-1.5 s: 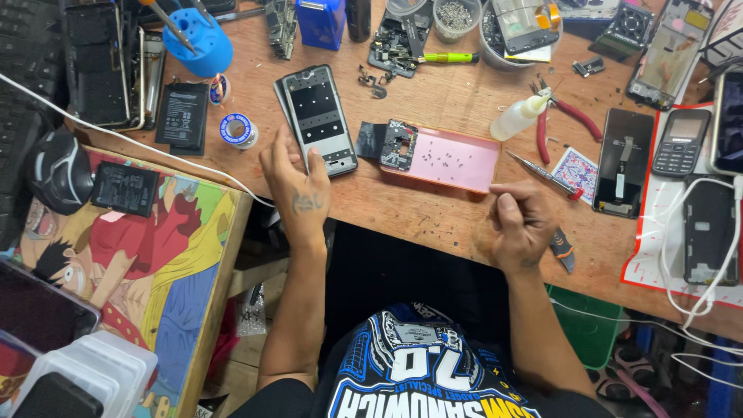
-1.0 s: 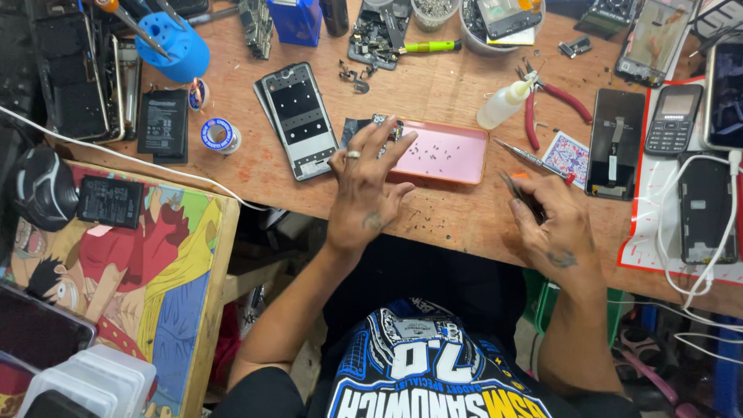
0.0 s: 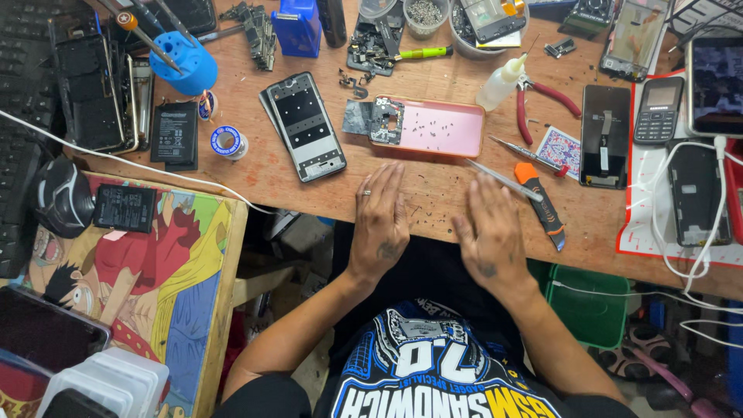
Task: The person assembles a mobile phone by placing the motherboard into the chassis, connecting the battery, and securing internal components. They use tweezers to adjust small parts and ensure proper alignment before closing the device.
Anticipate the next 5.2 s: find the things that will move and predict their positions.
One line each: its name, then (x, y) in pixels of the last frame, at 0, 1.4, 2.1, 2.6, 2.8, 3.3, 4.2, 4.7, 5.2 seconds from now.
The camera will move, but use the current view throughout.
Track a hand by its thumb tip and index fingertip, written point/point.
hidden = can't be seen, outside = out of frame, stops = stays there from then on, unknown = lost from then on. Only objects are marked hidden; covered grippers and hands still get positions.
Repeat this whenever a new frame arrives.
black phone display panel: (605, 136) (605, 136) (605, 136) (605, 136) (604, 131) (598, 135) (641, 324) (611, 341) hidden
left hand: (400, 195)/(399, 163) (310, 251)/(318, 239) (366, 208)/(373, 197) (393, 193)/(407, 162) (400, 201)/(417, 193) (405, 204)/(419, 202) (604, 343)/(608, 340) (580, 335)/(575, 313) (595, 340)/(595, 326)
right hand: (456, 217)/(475, 183) (363, 222)/(400, 174) (402, 250)/(397, 236) (567, 181)/(584, 166) (575, 174)/(624, 155) (562, 174)/(637, 147) (624, 360)/(678, 328) (609, 338)/(612, 331) (598, 323)/(603, 305)

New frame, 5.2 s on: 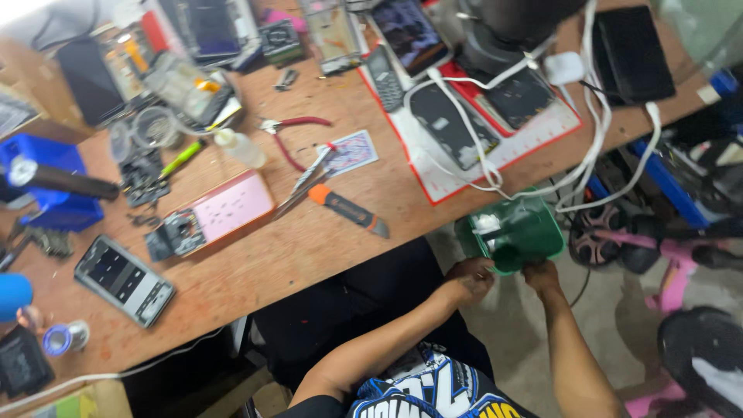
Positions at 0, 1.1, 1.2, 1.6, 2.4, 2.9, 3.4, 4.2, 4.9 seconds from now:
phone chassis with orange flex cable: (189, 91) (189, 91) (189, 91) (186, 87) (170, 37) (105, 95) (176, 232) (273, 273) (275, 275)
left hand: (505, 271)/(504, 256) (253, 261)/(254, 257) (250, 264)/(252, 260) (250, 264)/(253, 260) (248, 262)/(250, 258) (195, 223)/(151, 210) (235, 279)/(235, 271) (208, 276)/(194, 261) (223, 268)/(209, 254)
right hand: (510, 249)/(505, 231) (244, 98)/(239, 90) (229, 74)/(225, 66) (218, 102)/(223, 49) (220, 76)/outside (179, 132)/(136, 43) (235, 259)/(197, 194) (320, 285)/(275, 226) (258, 257)/(254, 241)

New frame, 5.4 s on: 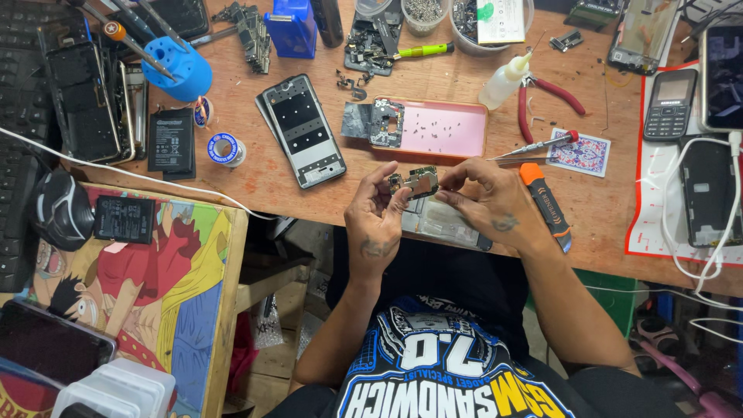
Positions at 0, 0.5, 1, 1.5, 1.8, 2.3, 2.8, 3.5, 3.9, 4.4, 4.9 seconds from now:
phone motherboard with copper shield: (414, 183) (417, 181) (417, 185) (406, 182) (398, 185) (392, 201) (390, 202) (397, 201) (403, 197) stops
left hand: (411, 189)/(397, 164) (414, 191)/(407, 174) (415, 194)/(410, 182) (404, 191)/(396, 179) (394, 197)/(381, 183) (385, 210)/(365, 190) (387, 213)/(370, 184) (391, 211)/(379, 181) (404, 205)/(392, 174) (409, 210)/(399, 171) (411, 206)/(403, 178)
right hand: (440, 198)/(447, 181) (443, 193)/(443, 179) (443, 194)/(446, 181) (451, 188)/(459, 177) (456, 187)/(467, 170) (503, 200)/(507, 184) (455, 203)/(447, 189) (469, 187)/(470, 180) (465, 199)/(477, 175) (446, 250)/(463, 185) (446, 246)/(462, 185)

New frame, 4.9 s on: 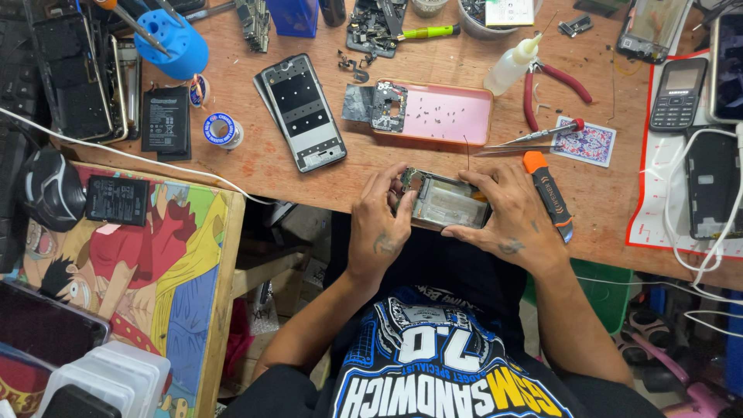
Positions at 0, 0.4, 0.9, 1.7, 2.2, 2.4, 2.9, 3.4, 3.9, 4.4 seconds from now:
phone chassis with orange flex cable: (445, 203) (444, 202) (446, 198) (446, 192) (453, 223) (454, 221) (448, 226) (447, 227) (444, 216) (437, 220)
phone motherboard with copper shield: (409, 186) (411, 187) (416, 182) (422, 171) (443, 182) (444, 182) (443, 185) (444, 183) (439, 178) (431, 177)
left hand: (412, 192)/(404, 164) (414, 193)/(406, 165) (421, 192)/(408, 163) (419, 190)/(424, 180) (426, 194)/(437, 189) (421, 196)/(434, 195) (430, 194)/(439, 195) (430, 195)/(434, 204) (430, 202)/(435, 190) (426, 199)/(435, 183)
right hand: (446, 234)/(464, 173) (446, 234)/(463, 174) (449, 226)/(463, 172) (443, 225)/(470, 175) (460, 186)/(467, 152) (459, 184)/(467, 153) (460, 181)/(460, 163) (467, 177)/(465, 162) (455, 192)/(461, 152) (448, 195)/(446, 161)

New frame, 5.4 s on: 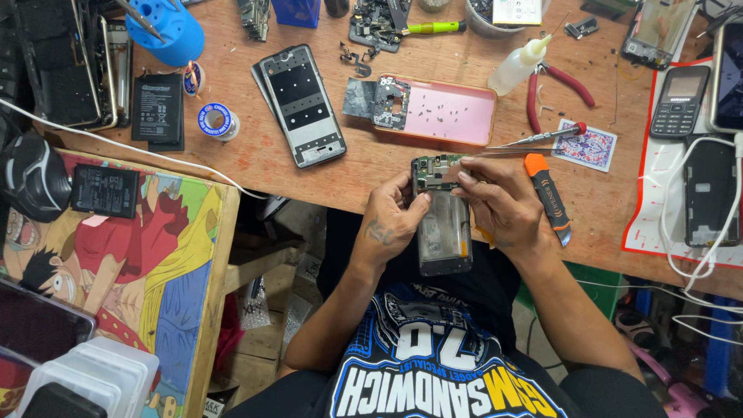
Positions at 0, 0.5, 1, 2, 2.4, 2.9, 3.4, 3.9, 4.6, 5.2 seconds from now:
phone motherboard with copper shield: (439, 173) (438, 175) (438, 174) (448, 180) (447, 182) (432, 178) (423, 170) (425, 176) (420, 172) (419, 172)
left hand: (430, 194)/(437, 183) (433, 196)/(439, 183) (423, 179)/(439, 181) (429, 186)/(446, 187) (430, 186)/(443, 190) (424, 181)/(434, 184) (414, 175)/(424, 180) (418, 180)/(428, 184) (413, 181)/(420, 187) (413, 181)/(420, 188)
right hand: (455, 186)/(461, 174) (456, 192)/(457, 179) (458, 194)/(455, 178) (477, 171)/(467, 161) (472, 174)/(468, 169) (487, 185)/(470, 170) (465, 219)/(460, 188) (460, 194)/(459, 177) (455, 189)/(468, 180) (460, 199)/(468, 172)

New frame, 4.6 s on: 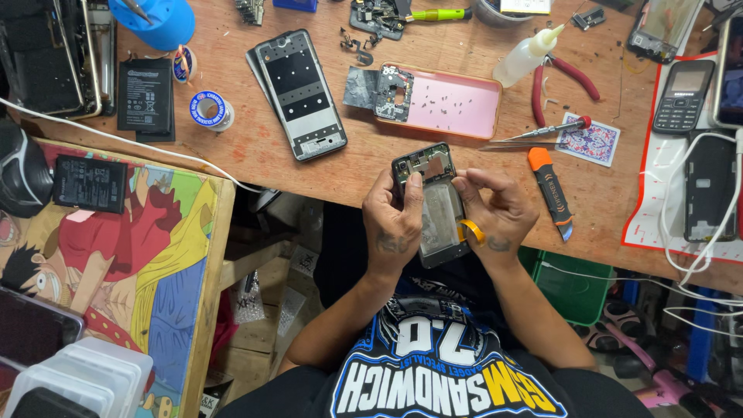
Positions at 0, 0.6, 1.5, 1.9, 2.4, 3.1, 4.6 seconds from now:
phone chassis with orange flex cable: (432, 206) (432, 207) (436, 209) (435, 218) (434, 218) (438, 219) (415, 182)
phone motherboard with copper shield: (424, 166) (423, 166) (428, 169) (430, 176) (432, 179) (435, 180) (412, 144)
left hand: (417, 175)/(424, 181) (417, 175)/(423, 183) (420, 179)/(427, 183) (424, 183)/(431, 183) (427, 185)/(433, 184) (431, 189)/(433, 191) (418, 189)/(435, 163)
right hand: (458, 183)/(472, 174) (463, 194)/(472, 166) (464, 191)/(463, 177) (474, 182)/(463, 169) (467, 185)/(463, 172) (468, 185)/(468, 174) (453, 217)/(457, 192)

